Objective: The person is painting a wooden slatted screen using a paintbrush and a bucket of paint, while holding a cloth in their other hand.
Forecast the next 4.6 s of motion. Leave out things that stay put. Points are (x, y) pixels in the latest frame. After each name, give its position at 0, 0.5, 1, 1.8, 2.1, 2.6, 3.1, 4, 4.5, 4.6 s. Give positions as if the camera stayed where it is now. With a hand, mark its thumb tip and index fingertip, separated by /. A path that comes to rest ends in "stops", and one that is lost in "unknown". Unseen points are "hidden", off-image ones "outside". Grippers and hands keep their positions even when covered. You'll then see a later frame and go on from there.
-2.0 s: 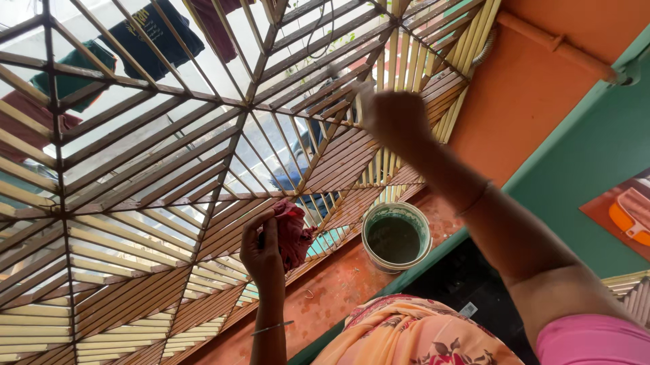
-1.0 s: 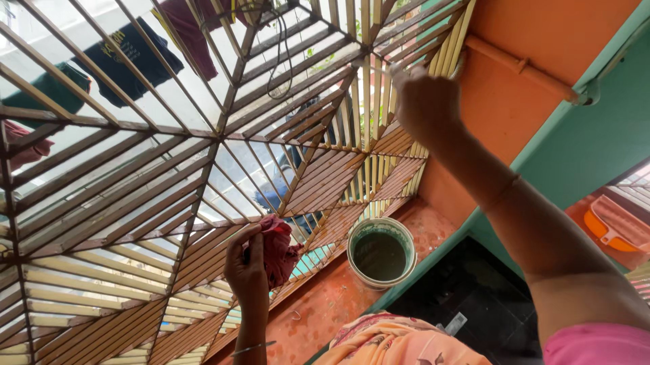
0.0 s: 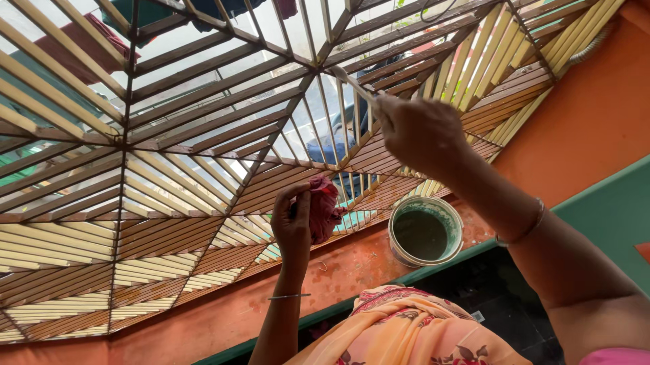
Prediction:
small white brush: (362, 91) (446, 54) (422, 64) (480, 43) (494, 28) (431, 57) (407, 51) (480, 26) (483, 11) (504, 20)
crumpled red cloth: (322, 208) (321, 206) (329, 207) (331, 207) (332, 208) (335, 206) (335, 203) (338, 203) (336, 210) (338, 208)
left hand: (306, 193)/(306, 188) (306, 191)/(307, 184) (315, 190)/(315, 184) (315, 187)/(316, 181) (317, 186)/(319, 181) (320, 186)/(323, 180) (319, 186)/(321, 180) (322, 185)/(325, 179) (322, 192)/(325, 185) (322, 190)/(325, 183)
right hand: (386, 105)/(393, 117) (424, 88)/(423, 93) (441, 85)/(444, 95) (483, 41)/(491, 65) (495, 32)/(499, 51) (433, 55)/(442, 74) (410, 80)/(411, 84) (491, 49)/(495, 58) (502, 30)/(505, 52) (530, 41)/(526, 57)

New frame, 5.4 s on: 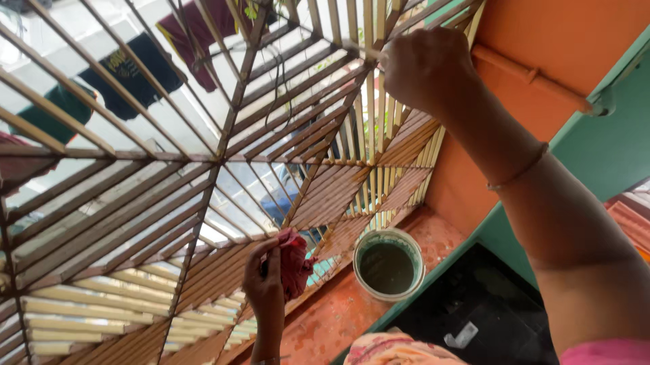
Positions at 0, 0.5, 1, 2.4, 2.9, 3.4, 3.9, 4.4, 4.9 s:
small white brush: (371, 53) (386, 78) (386, 222) (366, 218) (300, 214) (313, 211) (312, 228) (310, 237) (359, 202)
crumpled red cloth: (294, 263) (293, 260) (301, 272) (302, 278) (282, 295) (282, 299) (289, 293) stops
left hand: (275, 248)/(278, 242) (275, 248)/(276, 242) (289, 260)/(286, 251) (291, 272)/(295, 264) (269, 288)/(267, 278) (268, 290)/(267, 279) (275, 284)/(273, 273) (279, 282)/(279, 274) (275, 284)/(274, 275)
right hand: (387, 65)/(397, 68) (405, 98)/(409, 97) (394, 231)/(398, 233) (381, 232)/(379, 226) (318, 225)/(316, 218) (331, 223)/(331, 218) (334, 237)/(332, 236) (326, 247)/(325, 245) (367, 212)/(367, 210)

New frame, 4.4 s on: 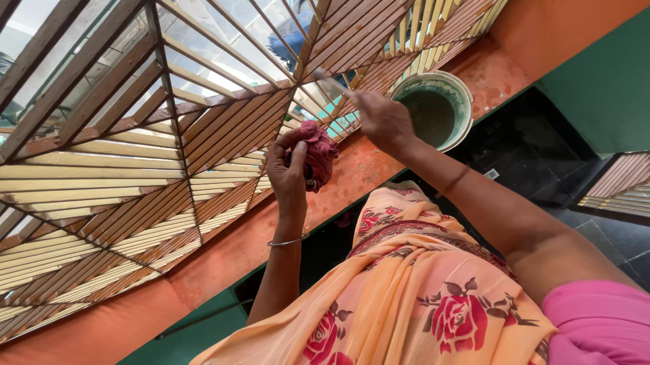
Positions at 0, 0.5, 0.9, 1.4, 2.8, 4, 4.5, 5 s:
small white brush: (337, 86) (411, 35) (354, 82) (359, 89) (399, 54) (363, 76) (344, 93) (381, 90)
crumpled red cloth: (317, 154) (312, 155) (317, 153) (322, 152) (319, 155) (322, 146) (329, 131) (331, 133)
left hand: (301, 142)/(300, 133) (296, 144)/(294, 134) (301, 141)/(299, 131) (305, 140)/(304, 130) (304, 143)/(305, 134) (309, 134)/(309, 125) (318, 119)/(317, 107) (318, 121)/(319, 111)
right hand: (357, 100)/(356, 98) (420, 50)/(419, 47) (368, 97)/(369, 98) (369, 104)/(369, 111) (407, 69)/(405, 84) (364, 93)/(362, 101) (355, 104)/(356, 114) (379, 110)/(372, 119)

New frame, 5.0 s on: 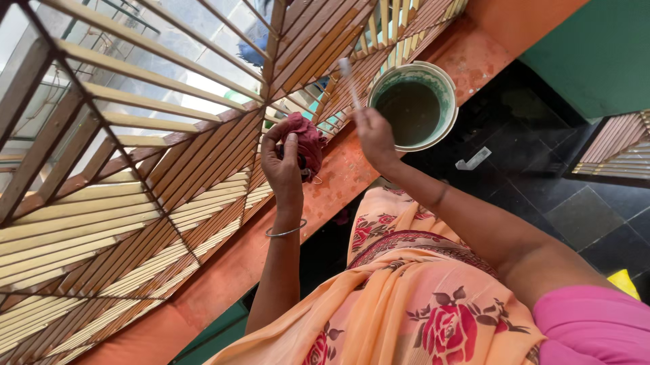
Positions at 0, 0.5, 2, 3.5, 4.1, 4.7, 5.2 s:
small white brush: (353, 91) (359, 71) (372, 86) (401, 114) (420, 30) (409, 29) (395, 42)
crumpled red cloth: (307, 145) (312, 142) (313, 139) (338, 136) (338, 129) (337, 126) (338, 124)
left hand: (291, 135)/(290, 125) (301, 131)/(298, 120) (305, 128)/(293, 112) (331, 126)/(326, 113) (330, 119)/(326, 107) (329, 115)/(326, 101) (328, 114)/(322, 100)
right hand: (354, 112)/(349, 121) (358, 90)/(363, 100) (380, 101)/(380, 107) (412, 119)/(411, 117) (432, 47)/(430, 43) (420, 35)/(418, 36) (403, 49)/(399, 52)

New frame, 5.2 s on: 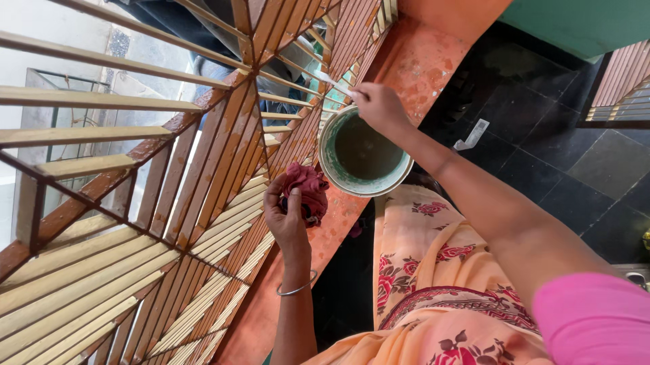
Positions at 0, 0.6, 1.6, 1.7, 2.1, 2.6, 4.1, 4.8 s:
small white brush: (340, 88) (364, 89) (374, 49) (359, 43) (346, 41) (359, 32) (358, 16) (377, 50)
crumpled red cloth: (307, 194) (306, 192) (300, 190) (302, 190) (302, 191) (300, 193) (293, 194) (305, 203)
left hand: (294, 189)/(285, 176) (292, 186)/(282, 172) (288, 187)/(279, 172) (290, 187)/(280, 171) (290, 186)/(279, 171) (287, 189)/(277, 173) (281, 192)/(267, 177) (293, 202)/(284, 190)
right hand: (350, 94)/(348, 95) (375, 96)/(373, 98) (389, 65)/(384, 70) (372, 49)/(370, 56) (360, 45)/(360, 53) (374, 38)/(377, 49) (370, 16)/(380, 25) (373, 151)/(373, 152)

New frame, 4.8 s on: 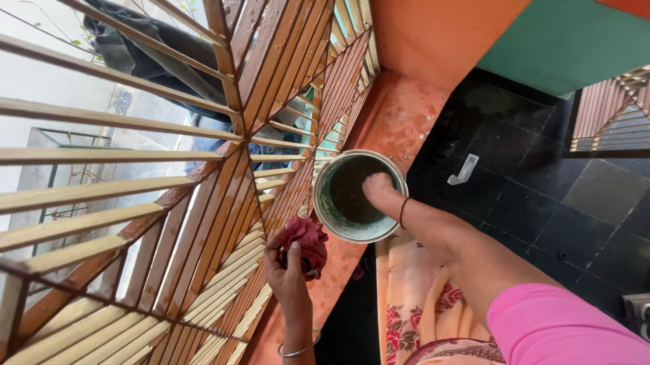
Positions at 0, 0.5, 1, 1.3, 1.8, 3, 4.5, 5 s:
small white brush: (367, 100) (381, 121) (383, 74) (364, 65) (378, 55) (383, 49) (410, 49) hidden
crumpled red cloth: (307, 245) (310, 233) (309, 230) (310, 226) (309, 226) (306, 225) (314, 214) (318, 217)
left hand: (295, 245)/(286, 233) (297, 230)/(291, 216) (297, 227)/(289, 213) (296, 223)/(288, 209) (296, 222)/(287, 207) (295, 221)/(286, 206) (301, 209)/(292, 196) (306, 212)/(299, 199)
right hand: (371, 188)/(371, 189) (402, 136)/(398, 133) (395, 84)/(392, 81) (378, 79)/(382, 82) (392, 66)/(393, 72) (395, 56)/(398, 61) (423, 59)/(423, 63) (377, 190)/(378, 189)

